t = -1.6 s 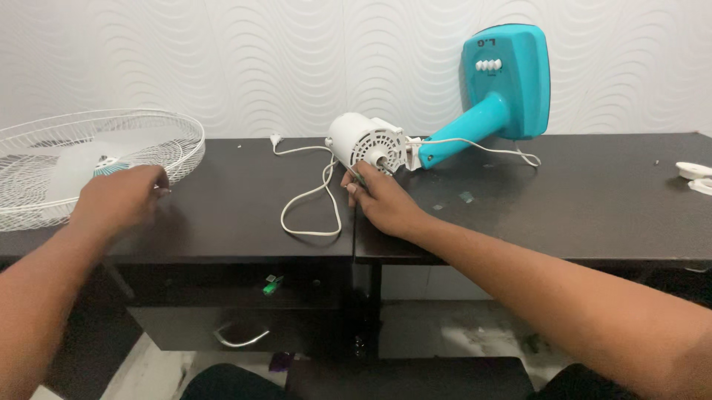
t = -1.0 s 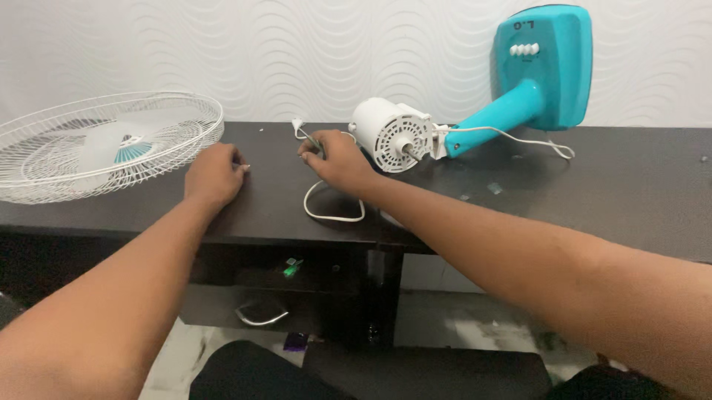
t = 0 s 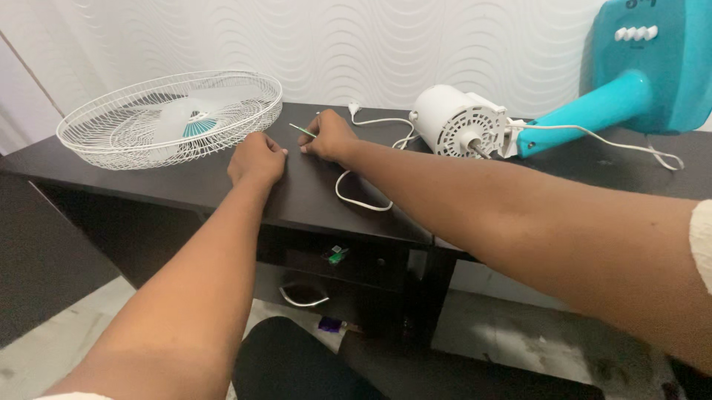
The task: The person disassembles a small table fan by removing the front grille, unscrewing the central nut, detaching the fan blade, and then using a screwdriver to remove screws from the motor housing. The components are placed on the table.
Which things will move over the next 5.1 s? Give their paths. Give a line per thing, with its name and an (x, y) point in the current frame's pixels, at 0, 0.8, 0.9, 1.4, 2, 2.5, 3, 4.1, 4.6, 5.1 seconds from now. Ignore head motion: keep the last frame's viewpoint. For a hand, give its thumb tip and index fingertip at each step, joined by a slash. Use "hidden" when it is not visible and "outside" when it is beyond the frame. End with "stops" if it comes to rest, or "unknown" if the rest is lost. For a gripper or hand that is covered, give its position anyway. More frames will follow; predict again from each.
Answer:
small green screwdriver: (306, 132) (304, 133) (305, 131) (322, 120) (367, 119) (549, 73) outside outside outside outside
left hand: (285, 153)/(275, 154) (286, 153)/(280, 153) (285, 154)/(280, 153) (287, 155)/(281, 152) (290, 153)/(284, 150) (404, 82)/(395, 83) (710, 137)/(711, 122) (665, 180)/(665, 164) stops
right hand: (305, 150)/(306, 143) (299, 154)/(299, 147) (298, 154)/(299, 147) (308, 149)/(304, 135) (348, 135)/(344, 121) (516, 79)/(502, 77) outside outside outside outside

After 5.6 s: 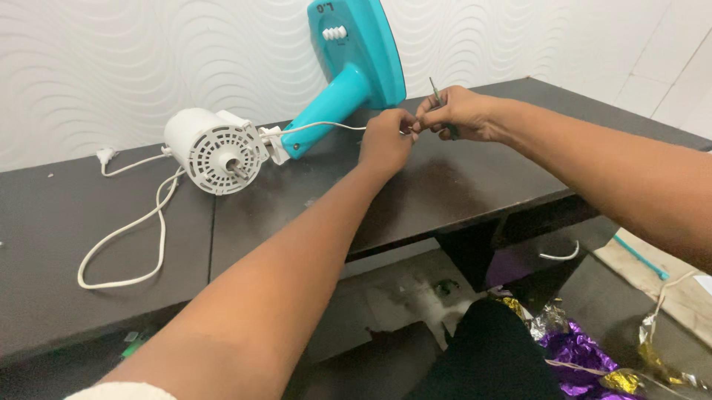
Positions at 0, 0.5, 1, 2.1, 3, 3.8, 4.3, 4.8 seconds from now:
small green screwdriver: (439, 102) (519, 78) hidden (254, 37) (49, 209) (57, 177) (60, 186) (54, 193)
white blade cap nut: (532, 118) (532, 118) (528, 117) (247, 29) (35, 209) (14, 211) stops
white plastic ring nut: (542, 133) (542, 133) hidden (268, 36) hidden (52, 208) (52, 208) hidden
left hand: (416, 135)/(410, 126) (410, 150)/(406, 149) (410, 151)/(404, 150) (164, 79)/(151, 75) outside outside outside outside
right hand: (420, 125)/(423, 121) (503, 94)/(518, 84) (516, 129)/(535, 116) (232, 46)/(246, 54) (29, 222)/(39, 199) (45, 185)/(61, 178) (39, 197)/(63, 199) (53, 208)/(58, 207)

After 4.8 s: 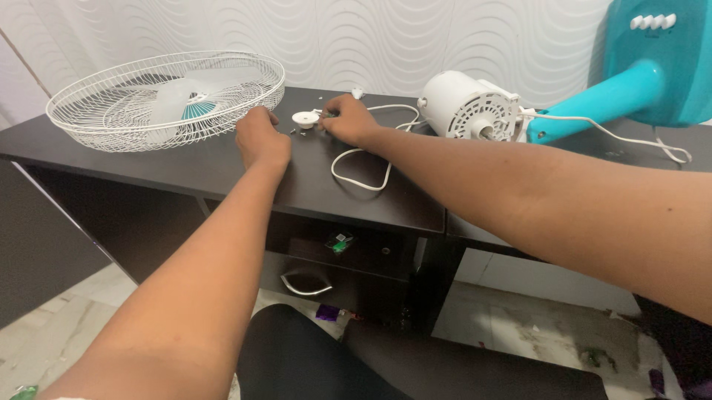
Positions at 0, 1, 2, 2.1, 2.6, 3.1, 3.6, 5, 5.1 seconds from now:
small green screwdriver: (327, 112) (318, 120) (319, 113) (317, 108) (313, 119) (318, 113) (322, 107) stops
white blade cap nut: (305, 118) (303, 116) (296, 109) stops
left hand: (275, 136)/(274, 124) (285, 135)/(276, 118) (284, 135)/(280, 116) (284, 135)/(280, 116) (285, 133)/(279, 117) (292, 132)/(283, 119) (295, 121)/(291, 110) stops
right hand: (323, 123)/(324, 124) (318, 131)/(310, 121) (319, 120)/(325, 108) (318, 119)/(322, 103) (305, 130)/(298, 106) (311, 121)/(312, 91) (311, 129)/(323, 123) (318, 131)/(314, 129) (318, 131)/(311, 128)

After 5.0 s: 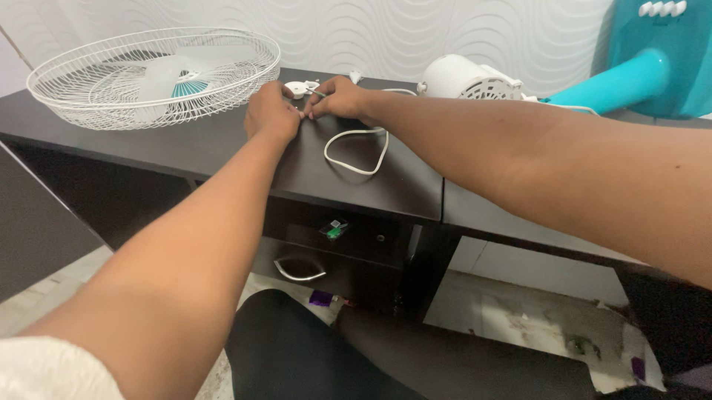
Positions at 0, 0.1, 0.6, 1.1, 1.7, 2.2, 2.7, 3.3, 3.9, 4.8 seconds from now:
teal table fan body with white motor: (583, 93) (583, 93) (583, 93) (583, 93) (583, 93) (583, 93) (593, 105) (576, 113) (573, 111) (563, 106)
small green screwdriver: (318, 93) (320, 92) (316, 95) (317, 97) (430, 17) (559, 121) (554, 133) (558, 133) (557, 133) (573, 123)
left hand: (297, 112)/(289, 98) (297, 109)/(289, 96) (296, 110)/(285, 93) (296, 115)/(283, 99) (300, 111)/(289, 95) (471, 122)/(467, 83) (504, 146)/(500, 108) (487, 112)/(473, 106) (475, 111)/(463, 105) (480, 116)/(468, 98)
right hand: (316, 117)/(312, 115) (317, 117)/(309, 114) (317, 118)/(305, 111) (312, 110)/(309, 100) (397, 33)/(389, 5) (535, 130)/(534, 122) (536, 147)/(531, 142) (540, 142)/(535, 142) (540, 143)/(536, 147) (553, 129)/(553, 133)

